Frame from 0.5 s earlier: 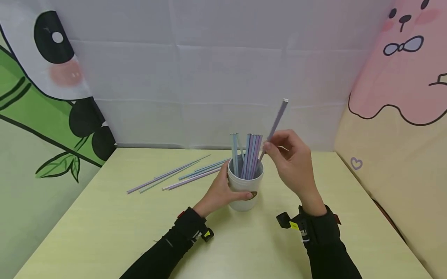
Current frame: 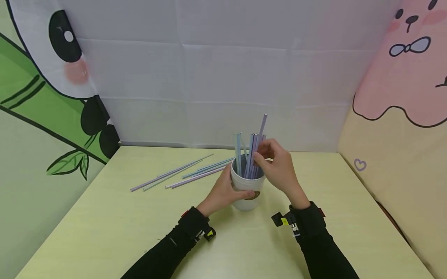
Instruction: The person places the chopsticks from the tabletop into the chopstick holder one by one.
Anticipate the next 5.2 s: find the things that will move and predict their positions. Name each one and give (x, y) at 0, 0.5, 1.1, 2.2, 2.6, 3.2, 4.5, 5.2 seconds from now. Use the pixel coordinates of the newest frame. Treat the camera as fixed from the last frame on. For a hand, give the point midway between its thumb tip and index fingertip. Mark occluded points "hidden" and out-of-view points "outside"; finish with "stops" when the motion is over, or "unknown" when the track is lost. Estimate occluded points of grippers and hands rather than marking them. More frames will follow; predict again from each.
purple chopstick: (258, 143) (251, 151) (246, 158) stops
purple chopstick: (200, 177) (200, 177) (200, 177) (200, 177) (202, 180) (196, 189) (232, 219) (250, 179)
left hand: (242, 175) (242, 175) (241, 176) (186, 184) (183, 186) (171, 196) (214, 217) (221, 173)
right hand: (250, 152) (245, 156) (246, 162) (236, 208) (231, 214) (234, 208) (228, 218) (251, 186)

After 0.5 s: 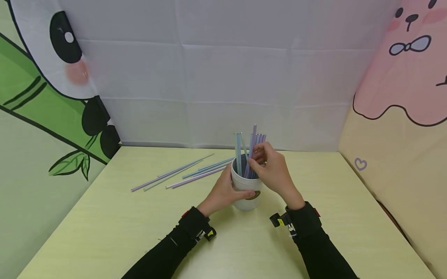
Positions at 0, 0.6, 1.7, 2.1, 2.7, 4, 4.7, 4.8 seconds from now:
purple chopstick: (200, 177) (200, 177) (200, 177) (202, 180) (197, 189) (232, 218) (250, 179) (255, 170)
left hand: (242, 175) (241, 176) (186, 184) (183, 185) (171, 196) (215, 217) (221, 173) (225, 173)
right hand: (245, 156) (246, 162) (236, 208) (232, 214) (234, 208) (229, 218) (251, 186) (254, 178)

